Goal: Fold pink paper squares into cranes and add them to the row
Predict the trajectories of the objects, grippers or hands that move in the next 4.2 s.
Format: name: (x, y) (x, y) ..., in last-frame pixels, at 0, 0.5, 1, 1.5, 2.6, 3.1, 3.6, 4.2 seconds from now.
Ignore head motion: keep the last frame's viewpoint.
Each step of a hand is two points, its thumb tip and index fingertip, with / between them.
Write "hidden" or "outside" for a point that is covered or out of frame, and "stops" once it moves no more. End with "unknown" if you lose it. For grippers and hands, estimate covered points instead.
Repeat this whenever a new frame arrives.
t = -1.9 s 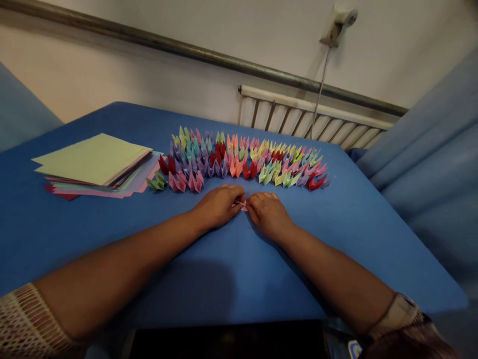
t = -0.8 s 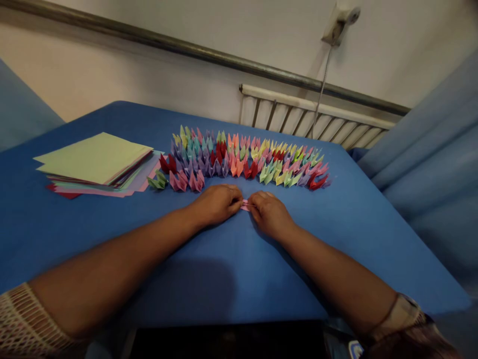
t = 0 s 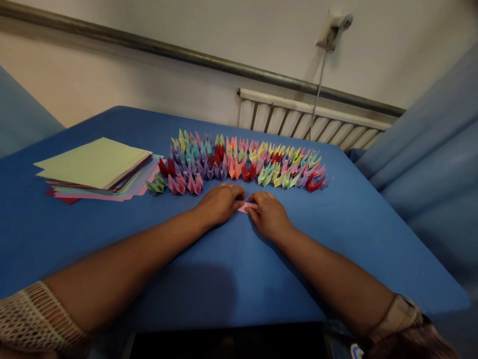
pink folded paper crane: (246, 207) (250, 206) (244, 192) (244, 202) (246, 195) (242, 196) (243, 198) (247, 196)
left hand: (243, 204)/(243, 202) (247, 206)/(242, 206) (245, 193)/(238, 197) (246, 197)/(240, 201) (244, 201)/(245, 191) (245, 193)/(242, 193) (245, 191)/(238, 195) (249, 196)/(242, 187)
right hand: (248, 208)/(248, 203) (247, 207)/(251, 196) (245, 190)/(250, 196) (244, 196)/(250, 202) (250, 193)/(247, 190) (245, 195)/(248, 193) (246, 192)/(251, 197) (250, 192)/(257, 190)

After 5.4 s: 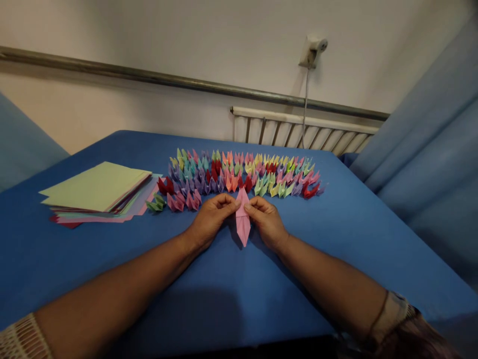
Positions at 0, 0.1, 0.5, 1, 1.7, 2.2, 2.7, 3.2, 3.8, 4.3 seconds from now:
pink folded paper crane: (243, 214) (243, 215) (243, 211) (246, 210) (238, 201) (241, 207) (243, 207) (242, 195) (241, 198) (243, 204)
left hand: (243, 203)/(237, 209) (241, 201)/(237, 209) (246, 206)/(238, 206) (244, 211)/(248, 208) (241, 202)/(242, 204) (241, 205)/(235, 198) (240, 209)/(243, 205) (242, 206)/(241, 206) (243, 204)/(236, 201) (246, 207)/(243, 212)
right hand: (245, 205)/(248, 212) (246, 203)/(248, 212) (250, 199)/(250, 210) (249, 202)/(249, 211) (245, 206)/(247, 203) (244, 204)/(249, 204) (248, 204)/(246, 202) (245, 206)/(246, 206) (244, 205)/(251, 204) (244, 204)/(249, 211)

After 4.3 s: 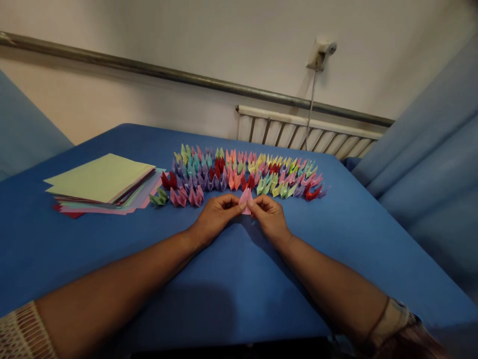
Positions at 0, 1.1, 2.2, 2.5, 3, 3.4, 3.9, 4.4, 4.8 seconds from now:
left hand: (249, 205)/(245, 210) (245, 203)/(238, 206) (245, 200)/(240, 204) (242, 196)/(238, 205) (246, 204)/(240, 205) (245, 204)/(240, 203) (246, 201)/(244, 200) (249, 212)/(245, 206) (250, 211)/(248, 206)
right hand: (247, 202)/(251, 209) (243, 205)/(248, 212) (243, 206)/(247, 214) (243, 207)/(247, 214) (243, 210)/(245, 216) (245, 209)/(244, 216) (248, 207)/(246, 211) stops

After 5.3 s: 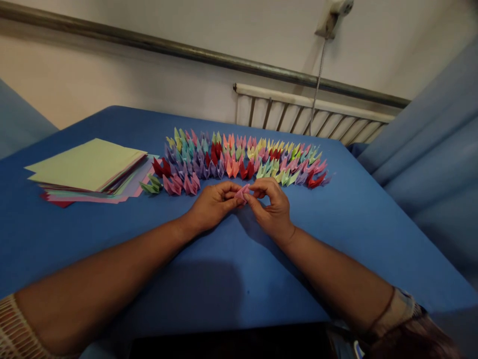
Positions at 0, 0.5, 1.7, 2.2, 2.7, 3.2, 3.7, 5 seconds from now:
left hand: (247, 200)/(245, 197) (247, 201)/(246, 196) (247, 197)/(242, 195) (246, 194)/(241, 195) (243, 192)/(242, 193) (237, 188)/(235, 187) (238, 186)/(241, 186) (243, 199)/(245, 189)

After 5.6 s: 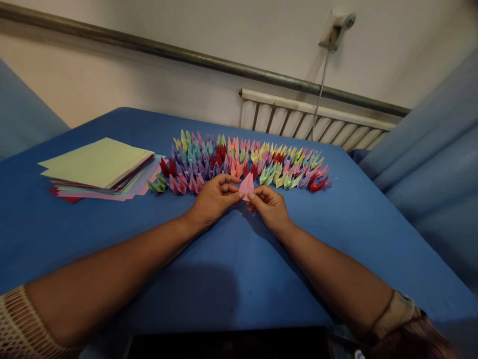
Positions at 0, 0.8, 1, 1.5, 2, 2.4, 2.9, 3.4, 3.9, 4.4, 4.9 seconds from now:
left hand: (247, 195)/(240, 184) (244, 189)/(239, 192) (243, 191)/(239, 191) (247, 191)/(240, 194) (252, 192)/(249, 194) (254, 199)/(249, 191) (252, 199)/(247, 192) (250, 198)/(241, 199) (253, 203)/(255, 192) (251, 193)/(248, 195) (251, 192)/(243, 192)

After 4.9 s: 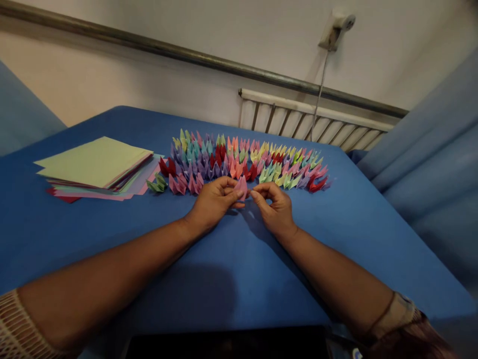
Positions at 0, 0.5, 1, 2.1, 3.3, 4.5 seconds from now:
pink folded paper crane: (240, 189) (246, 194) (246, 193) (247, 201) (246, 201) (242, 196)
left hand: (251, 192)/(243, 192) (252, 200)/(249, 197) (248, 197)/(246, 196) (242, 200)/(248, 195) (255, 206)/(248, 206) (252, 198)/(248, 196)

